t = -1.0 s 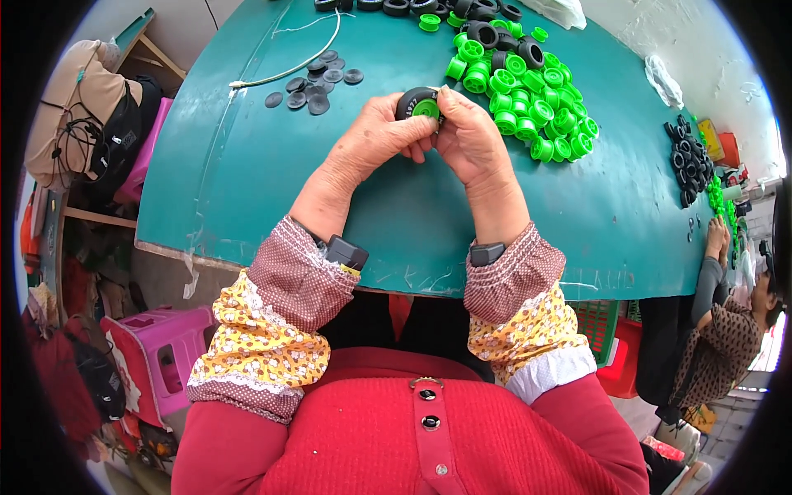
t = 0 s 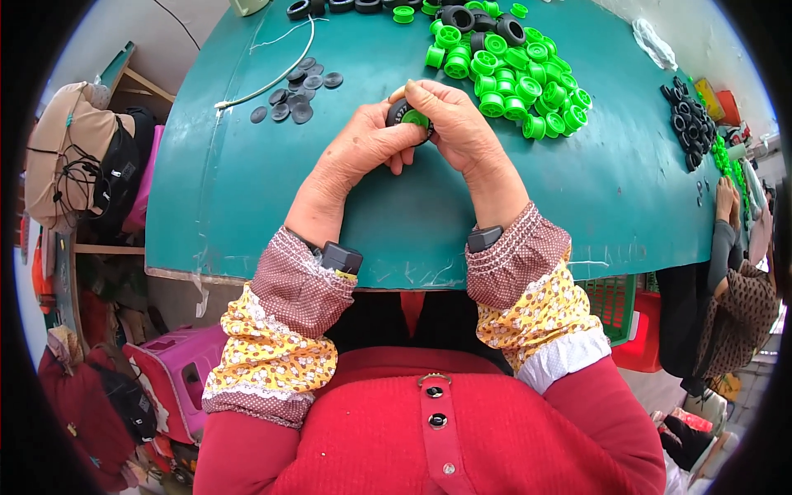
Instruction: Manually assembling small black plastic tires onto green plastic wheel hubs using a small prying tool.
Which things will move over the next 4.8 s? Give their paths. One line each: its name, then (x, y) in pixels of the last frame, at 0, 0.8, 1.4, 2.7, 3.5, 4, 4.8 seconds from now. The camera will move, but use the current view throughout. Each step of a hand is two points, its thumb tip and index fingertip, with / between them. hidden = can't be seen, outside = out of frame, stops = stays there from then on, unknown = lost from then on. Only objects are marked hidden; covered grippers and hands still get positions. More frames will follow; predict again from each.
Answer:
black tire with green hub: (410, 120) (385, 98) (382, 96) (387, 89) (400, 92) (393, 91) (381, 81)
yellow-handled prying tool: (400, 94) (443, 111) (474, 126) stops
left hand: (426, 130)/(419, 140) (368, 77)/(401, 96) (360, 76)/(371, 85) (365, 77)/(379, 84) (393, 86)/(405, 91) (387, 85)/(402, 89) (373, 78)/(386, 77)
right hand: (408, 85)/(395, 103) (400, 102)/(390, 80) (379, 115)/(387, 84) (395, 90)/(394, 94) (418, 78)/(406, 90) (419, 79)/(392, 90) (408, 76)/(380, 90)

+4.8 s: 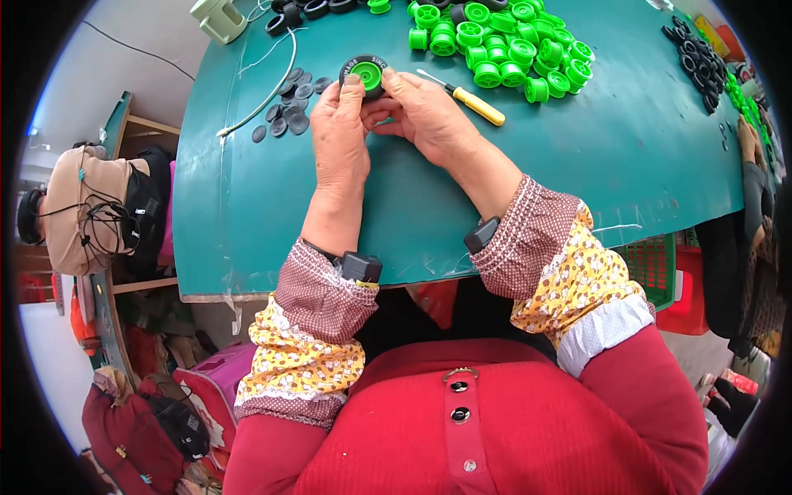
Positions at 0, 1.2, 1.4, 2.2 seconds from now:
black tire with green hub: (365, 77) (359, 100) (366, 98) (309, 92)
yellow-handled prying tool: (465, 98) (465, 98) (465, 98) (436, 92)
left hand: (355, 75)/(370, 72) (330, 76)/(352, 93) (336, 73)/(363, 87) (284, 87)/(318, 58)
right hand: (390, 65)/(367, 85) (347, 113)/(371, 117) (359, 107)/(379, 112) (443, 100)/(448, 84)

